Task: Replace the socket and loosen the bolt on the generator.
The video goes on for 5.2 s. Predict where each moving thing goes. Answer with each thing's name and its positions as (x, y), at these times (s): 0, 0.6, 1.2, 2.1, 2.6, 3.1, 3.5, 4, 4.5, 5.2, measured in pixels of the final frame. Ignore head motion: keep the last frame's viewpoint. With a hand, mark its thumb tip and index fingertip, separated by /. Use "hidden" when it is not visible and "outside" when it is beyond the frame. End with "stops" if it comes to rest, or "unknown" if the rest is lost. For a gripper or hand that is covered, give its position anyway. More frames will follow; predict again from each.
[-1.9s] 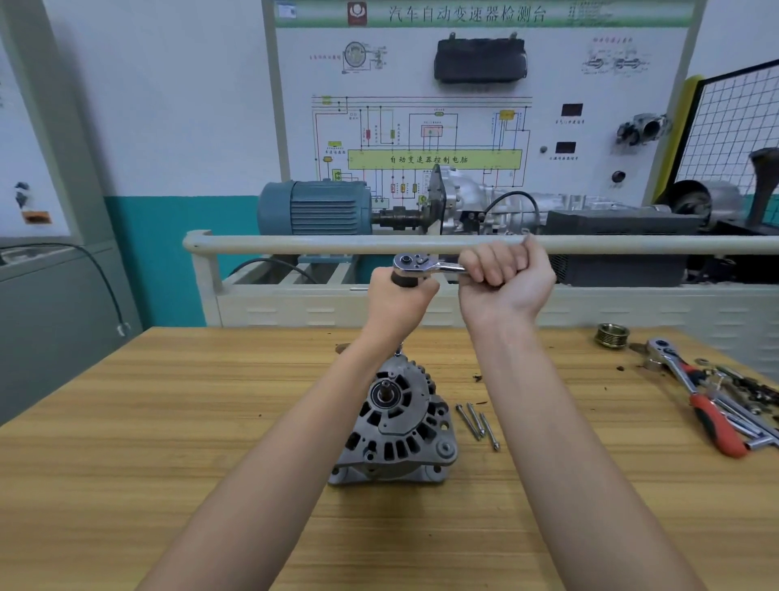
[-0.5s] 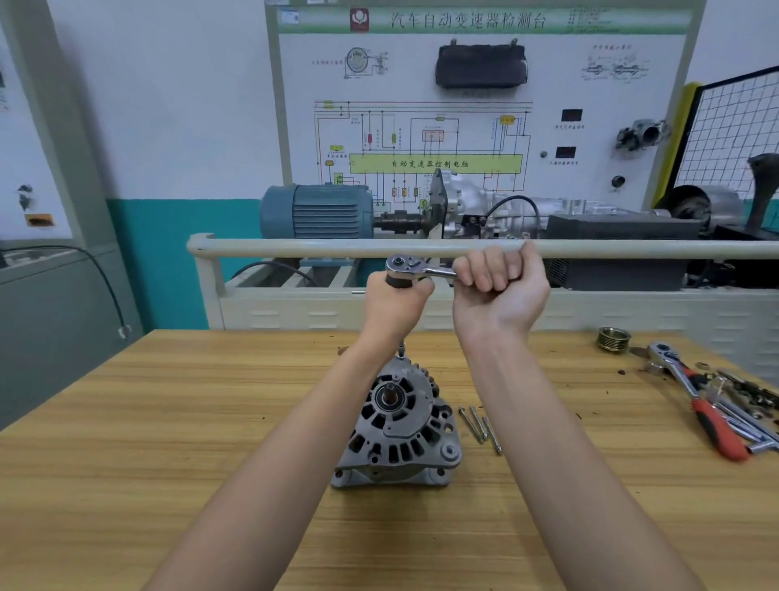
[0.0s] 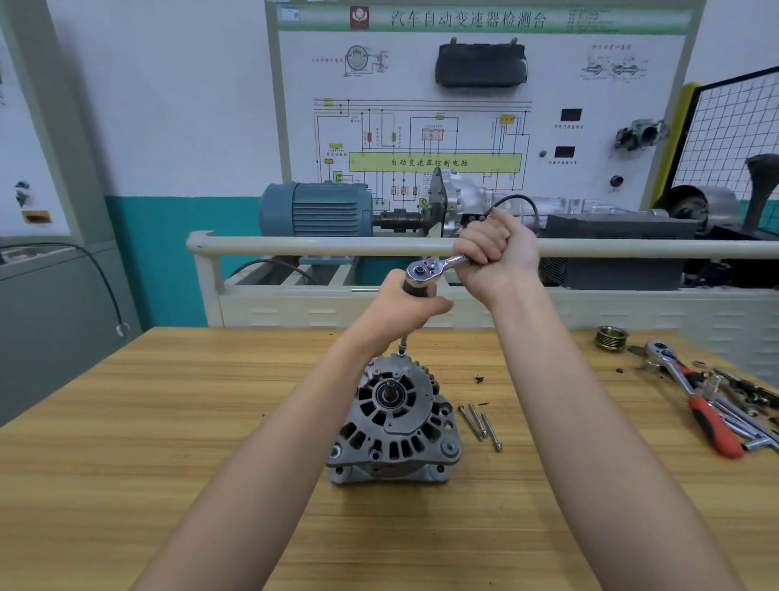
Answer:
left hand: (444, 306)/(423, 312) (442, 305)/(420, 310) (444, 303)/(425, 311) (433, 300)/(419, 308) (450, 307)/(425, 312) (443, 301)/(425, 305) (432, 295)/(421, 301) (450, 312)/(425, 316) (452, 319)/(424, 319) (453, 309)/(426, 310)
right hand: (485, 211)/(508, 236) (479, 206)/(501, 229) (478, 203)/(504, 229) (500, 220)/(514, 251) (480, 204)/(507, 228) (505, 220)/(522, 250) (512, 234)/(522, 265) (484, 206)/(514, 232) (503, 202)/(516, 241) (489, 206)/(512, 237)

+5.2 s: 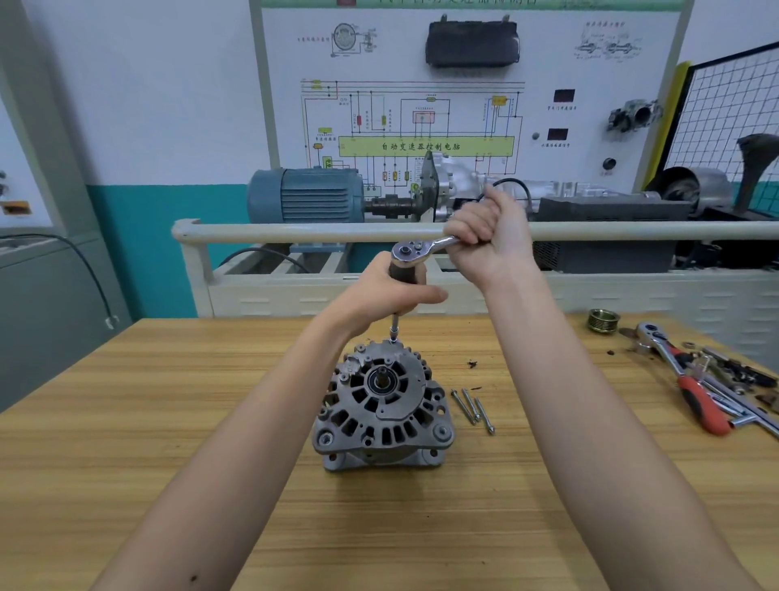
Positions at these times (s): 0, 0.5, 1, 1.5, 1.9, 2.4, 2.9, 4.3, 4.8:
left hand: (445, 294)/(417, 294) (421, 276)/(415, 281) (424, 279)/(411, 285) (441, 296)/(417, 299) (433, 284)/(420, 289) (425, 287)/(415, 291) (440, 298)/(422, 304) (437, 296)/(411, 300) (430, 290)/(411, 294)
right hand: (480, 187)/(504, 218) (500, 207)/(508, 246) (494, 202)/(512, 236) (463, 183)/(494, 207) (510, 209)/(523, 244) (508, 211)/(519, 248) (458, 178)/(489, 203) (445, 172)/(474, 196) (485, 195)/(504, 224)

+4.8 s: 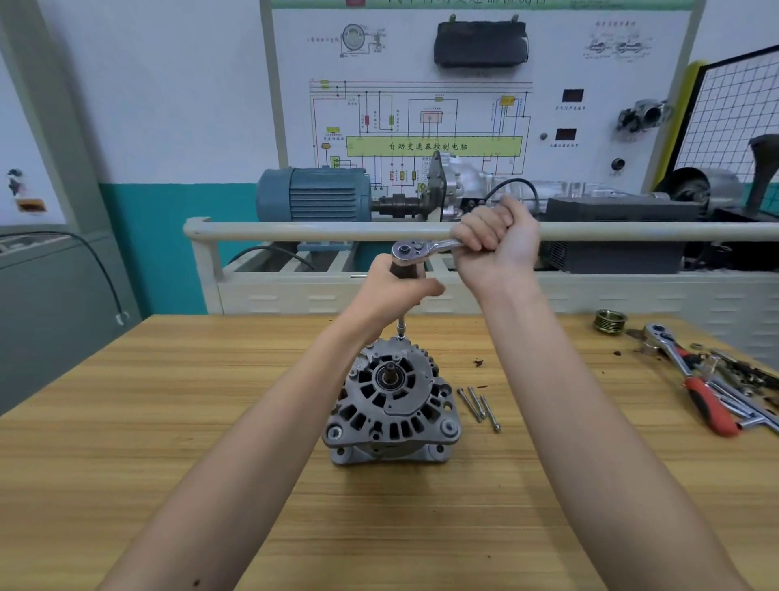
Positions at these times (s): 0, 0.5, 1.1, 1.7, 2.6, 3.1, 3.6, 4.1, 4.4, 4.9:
red-handled ratchet wrench with socket extension: (421, 250) (417, 249) (416, 254) (423, 251) (422, 253) (417, 248) (423, 244) (416, 234) (421, 230) (429, 232)
left hand: (438, 288)/(419, 292) (423, 279)/(414, 280) (426, 286)/(415, 289) (432, 291)/(418, 293) (428, 280)/(424, 282) (424, 280)/(415, 285) (446, 292)/(419, 295) (433, 277)/(415, 278) (431, 268)/(416, 274) (451, 279)/(422, 279)
right hand: (493, 194)/(512, 223) (516, 220)/(513, 256) (497, 200)/(506, 233) (483, 188)/(504, 216) (517, 212)/(522, 251) (497, 199)/(509, 231) (469, 176)/(493, 200) (486, 187)/(499, 209) (493, 193)/(504, 217) (464, 179)/(489, 199)

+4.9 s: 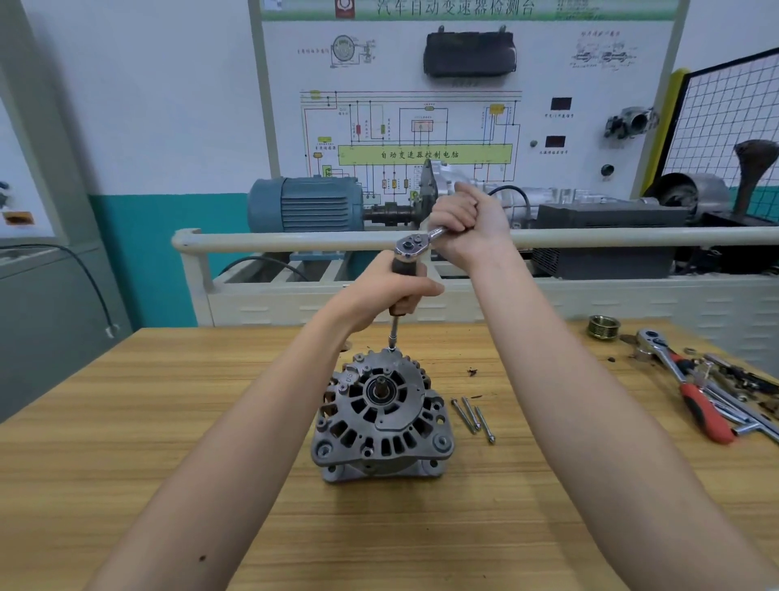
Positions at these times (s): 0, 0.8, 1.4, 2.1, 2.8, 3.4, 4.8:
red-handled ratchet wrench with socket extension: (417, 242) (432, 247) (434, 254) (425, 259) (431, 273) (420, 281) (420, 276)
gray metal generator (alternator): (382, 416) (385, 418) (382, 471) (381, 502) stops
left hand: (441, 290)/(411, 291) (431, 279)/(414, 281) (439, 294)/(415, 299) (445, 308)/(419, 330) (457, 320)/(421, 335) (442, 316)/(416, 333) (433, 304)/(413, 321)
right hand: (452, 189)/(477, 209) (364, 385)/(389, 344) (363, 459)/(387, 369) (523, 176)/(544, 212) (546, 209)/(577, 266) (546, 217)/(577, 279) (549, 215)/(574, 277)

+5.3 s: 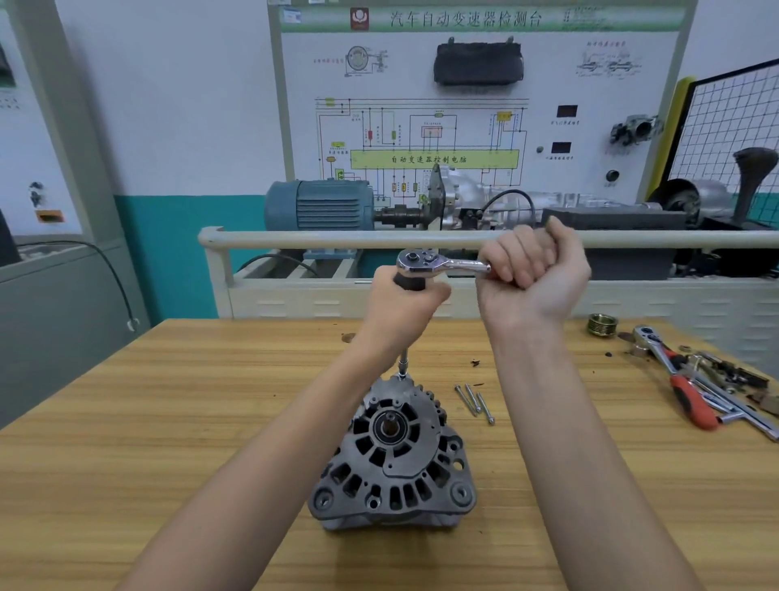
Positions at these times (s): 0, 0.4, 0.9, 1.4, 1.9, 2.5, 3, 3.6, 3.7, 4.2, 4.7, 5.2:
left hand: (440, 292)/(423, 301) (460, 319)/(427, 324) (433, 284)/(423, 295) (446, 288)/(421, 305) (457, 307)/(415, 313) (461, 317)/(428, 319) (442, 295)/(425, 305) (436, 288)/(415, 299) (444, 295)/(423, 308) (435, 291)/(418, 302) (465, 323)/(427, 325) (460, 332)/(429, 339)
right hand: (533, 216)/(550, 262) (487, 189)/(520, 222) (548, 214)/(559, 271) (523, 206)/(544, 253) (484, 185)/(520, 219) (506, 190)/(541, 232) (550, 223)/(567, 281) (541, 222)/(555, 280) (540, 213)/(560, 268) (537, 220)/(554, 272) (501, 194)/(533, 231) (500, 194)/(536, 233)

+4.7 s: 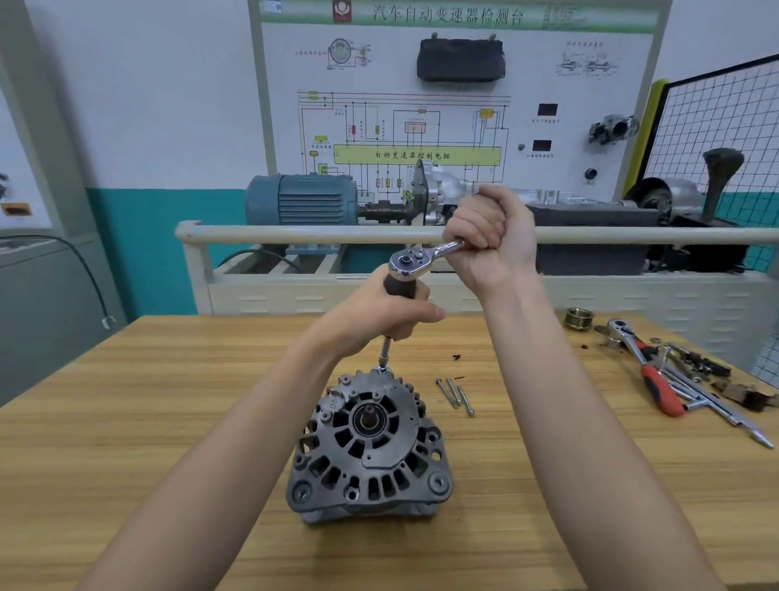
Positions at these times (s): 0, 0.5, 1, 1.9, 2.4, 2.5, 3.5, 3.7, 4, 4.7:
red-handled ratchet wrench with socket extension: (421, 258) (415, 264) (411, 259) (412, 262) (415, 263) (419, 259) (408, 253) (414, 258) (411, 249) (407, 250)
left hand: (442, 316)/(404, 318) (437, 325)/(406, 332) (433, 293)/(409, 310) (441, 322)/(400, 321) (433, 299)/(406, 309) (442, 313)/(410, 318) (418, 281)/(402, 300) (438, 301)/(408, 316) (436, 296)/(401, 308) (423, 287)/(399, 302)
right hand: (477, 189)/(507, 225) (475, 188)/(509, 227) (526, 220)/(537, 273) (481, 186)/(508, 228) (526, 215)/(541, 266) (499, 196)/(524, 239) (513, 215)/(525, 264) (507, 198)/(530, 243) (492, 192)/(517, 233) (499, 199)/(520, 243)

